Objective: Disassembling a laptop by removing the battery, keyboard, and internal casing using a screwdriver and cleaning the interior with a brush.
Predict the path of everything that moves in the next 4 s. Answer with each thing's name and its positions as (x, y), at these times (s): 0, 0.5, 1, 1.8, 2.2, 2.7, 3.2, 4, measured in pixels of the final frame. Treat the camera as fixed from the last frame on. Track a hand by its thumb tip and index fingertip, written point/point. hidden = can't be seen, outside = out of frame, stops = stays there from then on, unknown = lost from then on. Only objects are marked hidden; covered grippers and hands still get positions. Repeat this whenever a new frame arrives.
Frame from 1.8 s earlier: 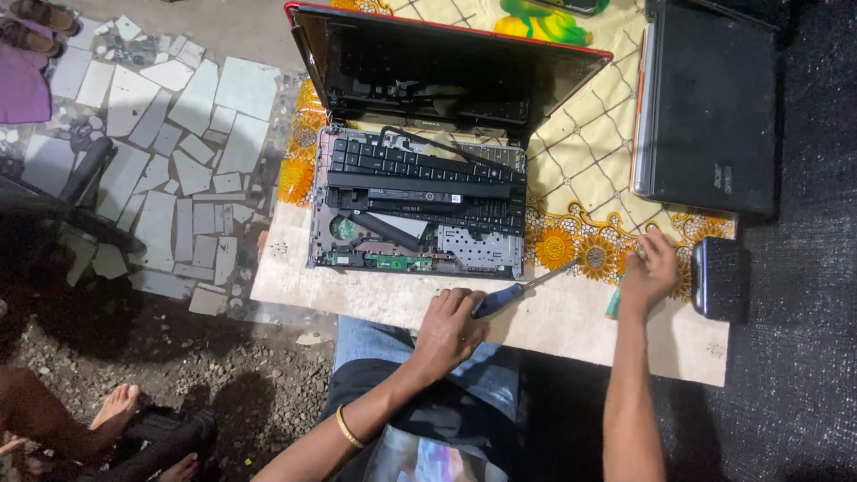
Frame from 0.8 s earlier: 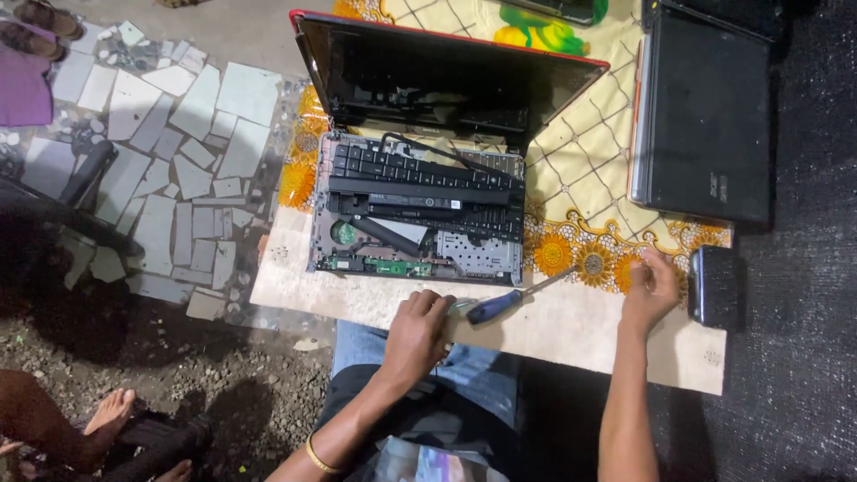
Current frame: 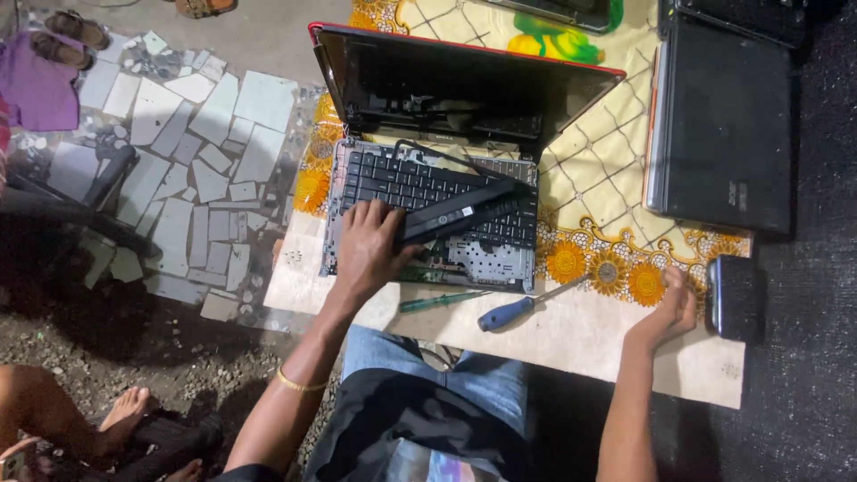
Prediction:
long black laptop battery: (449, 214) (434, 286) (454, 301) (605, 236) (592, 185) (584, 164) stops
black laptop keyboard: (435, 191) (435, 191) (435, 191) (435, 191) (435, 191) (435, 194) (432, 210) (640, 268)
left hand: (413, 254)/(403, 214) (404, 307)/(459, 327) (429, 356)/(461, 321) (423, 292)/(431, 293) (409, 296)/(418, 300) (363, 250)/(355, 226) (343, 225)/(325, 215) (359, 251)/(367, 245)
right hand: (679, 278)/(669, 273) (680, 280)/(676, 272) (695, 294)/(667, 295) (574, 255)/(625, 257) (583, 193)/(604, 171) (518, 203)/(538, 190) (497, 241)/(523, 213) (681, 350)/(691, 334)

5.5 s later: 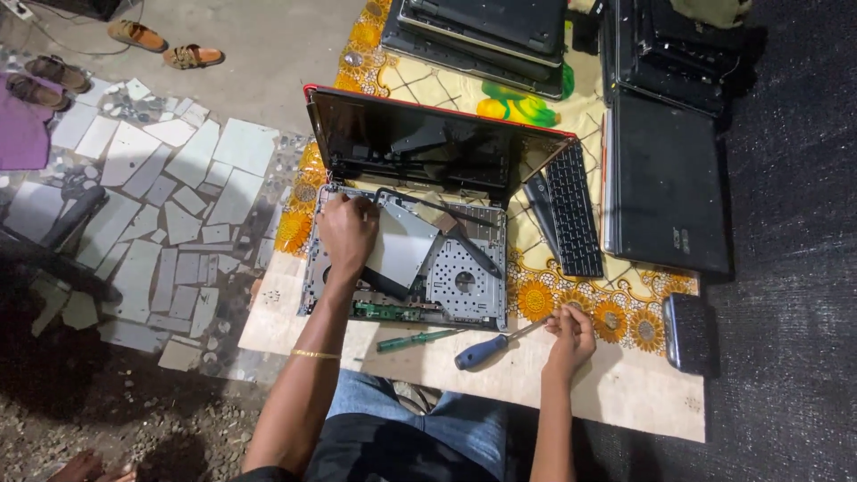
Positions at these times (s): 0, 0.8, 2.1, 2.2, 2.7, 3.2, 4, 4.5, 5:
thin black plastic trim strip: (426, 204) (306, 199) (343, 278) (362, 286) (404, 348) (462, 349) (504, 199) (530, 107) (530, 107)
black-handled paintbrush: (463, 241) (463, 241) (463, 241) (463, 241) (463, 241) (463, 241) (463, 241) (456, 234) (492, 285)
left hand: (373, 208)/(371, 212) (326, 252)/(335, 249) (327, 272)/(329, 272) (326, 277)/(327, 279) (394, 328)/(397, 326) (412, 329)/(419, 342) (403, 313)/(414, 318) (411, 324)/(422, 330) (398, 290)/(360, 252)
right hand: (565, 309)/(566, 305) (564, 307)/(564, 304) (564, 308)/(563, 304) (563, 307)/(563, 304) (565, 305)/(563, 304) (498, 395)/(494, 392) (597, 259)/(604, 246) (484, 278)/(494, 265) (500, 349)/(500, 351)

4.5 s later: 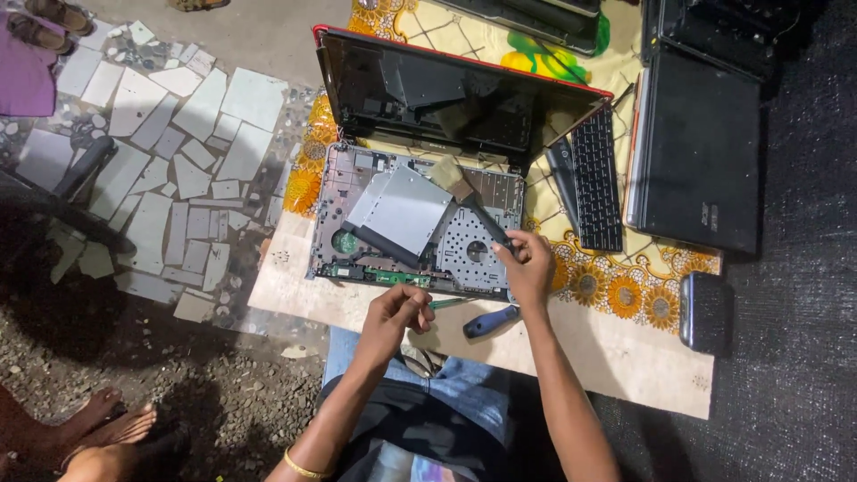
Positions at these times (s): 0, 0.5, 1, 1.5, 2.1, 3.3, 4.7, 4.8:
black-handled paintbrush: (474, 205) (513, 261) (510, 285) (499, 273) (565, 264) (630, 212) (614, 211) (614, 211)
silver optical drive: (402, 212) (402, 212) (404, 209) (378, 215) (502, 283) (673, 148) stops
left hand: (420, 294)/(431, 299) (408, 258)/(370, 218) (428, 257)/(382, 208) (322, 226)/(352, 235) (468, 295)/(481, 280) (376, 292)/(391, 293) (321, 270)/(309, 255) (320, 265)/(310, 249)
right hand: (497, 249)/(508, 236) (509, 322)/(509, 324) (470, 322)/(472, 315) (469, 301)/(457, 293) (515, 291)/(517, 287) (619, 224)/(625, 220) (513, 260)/(525, 253) (517, 257)/(530, 249)

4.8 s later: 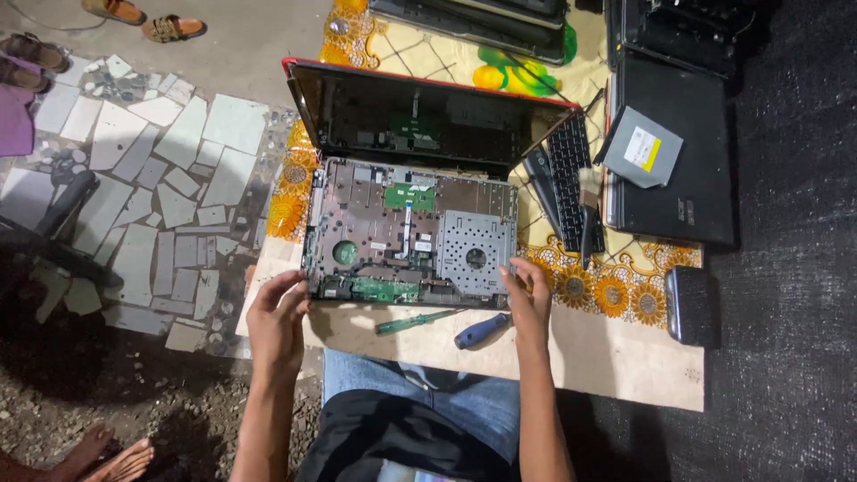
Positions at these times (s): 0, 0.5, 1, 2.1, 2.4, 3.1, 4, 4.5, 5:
laptop palmrest top casing: (414, 229) (416, 236) (424, 273) (482, 377) (517, 388) (632, 309) (649, 166) (640, 165) (640, 165)
left hand: (305, 286)/(294, 271) (323, 280)/(298, 261) (288, 296)/(282, 290) (365, 321)/(359, 289) (393, 331)/(384, 284) (394, 325)/(402, 321) (359, 321)/(369, 317) (319, 298)/(325, 291) (319, 295)/(300, 275)
right hand: (501, 265)/(514, 256) (509, 269)/(525, 257) (498, 313)/(521, 280) (604, 393)/(599, 379) (639, 405)/(631, 392) (676, 409)/(668, 393) (656, 232)/(649, 247) (525, 274)/(518, 278) (431, 281)/(430, 272)

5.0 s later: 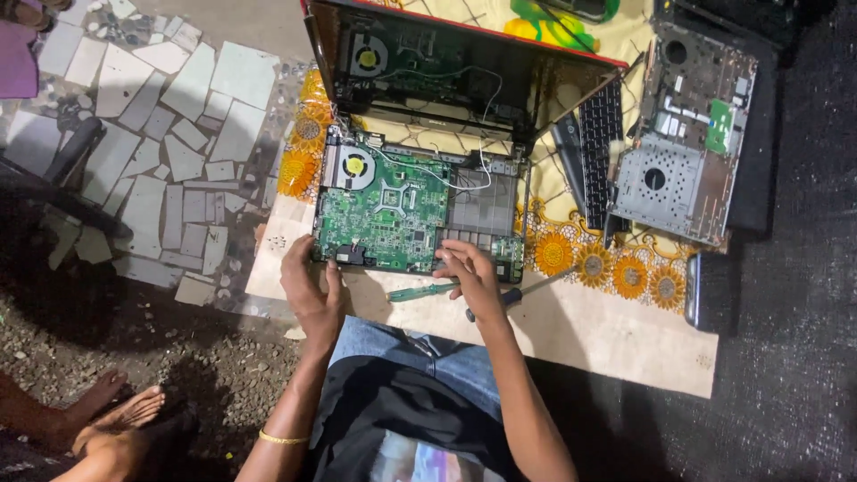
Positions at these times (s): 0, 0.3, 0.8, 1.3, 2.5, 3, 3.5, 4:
blue-handled screwdriver: (517, 293) (517, 293) (517, 293) (514, 302) (538, 306) stops
black-handled paintbrush: (612, 199) (612, 199) (612, 199) (612, 199) (612, 199) (612, 199) (613, 201) (491, 269)
left hand: (329, 260)/(310, 238) (330, 263)/(313, 241) (331, 263)/(314, 243) (329, 263)/(317, 244) (408, 303)/(411, 292) (388, 291)/(392, 283) (390, 290)/(394, 284) (394, 298)/(397, 299)
right hand: (445, 253)/(444, 243) (449, 246)/(446, 234) (500, 252)/(489, 244) (473, 327)/(490, 309) (501, 320)/(494, 317) (538, 344)/(529, 341) (602, 235)/(598, 246) (475, 339)/(477, 348)

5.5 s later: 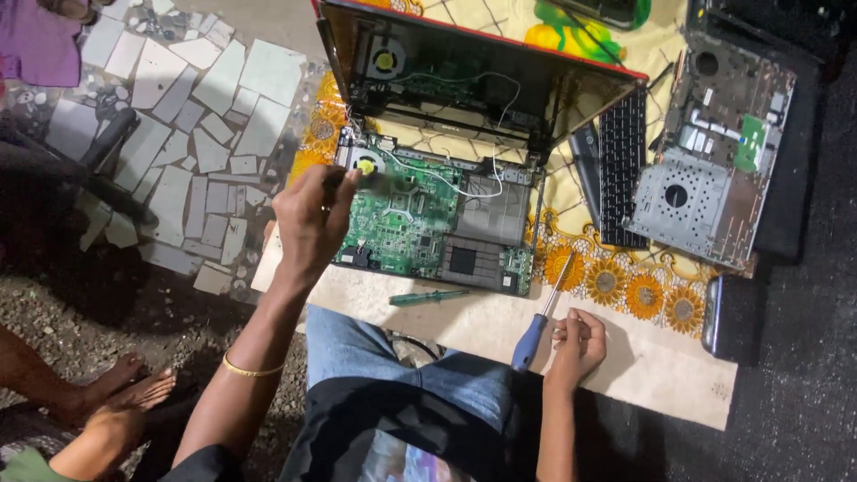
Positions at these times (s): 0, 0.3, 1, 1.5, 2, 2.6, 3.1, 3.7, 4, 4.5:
black-handled paintbrush: (339, 179) (339, 152) (307, 154) (330, 160) (347, 212) (362, 232) (422, 276) (437, 225) (426, 204) (444, 216)
left hand: (350, 174)/(348, 182) (350, 158)/(343, 153) (307, 144)/(309, 160) (354, 161)/(348, 170) (363, 208)/(351, 241) (362, 225)/(369, 248) (423, 298)/(433, 292) (441, 262)/(443, 232) (429, 238)/(434, 212) (439, 242)/(446, 226)

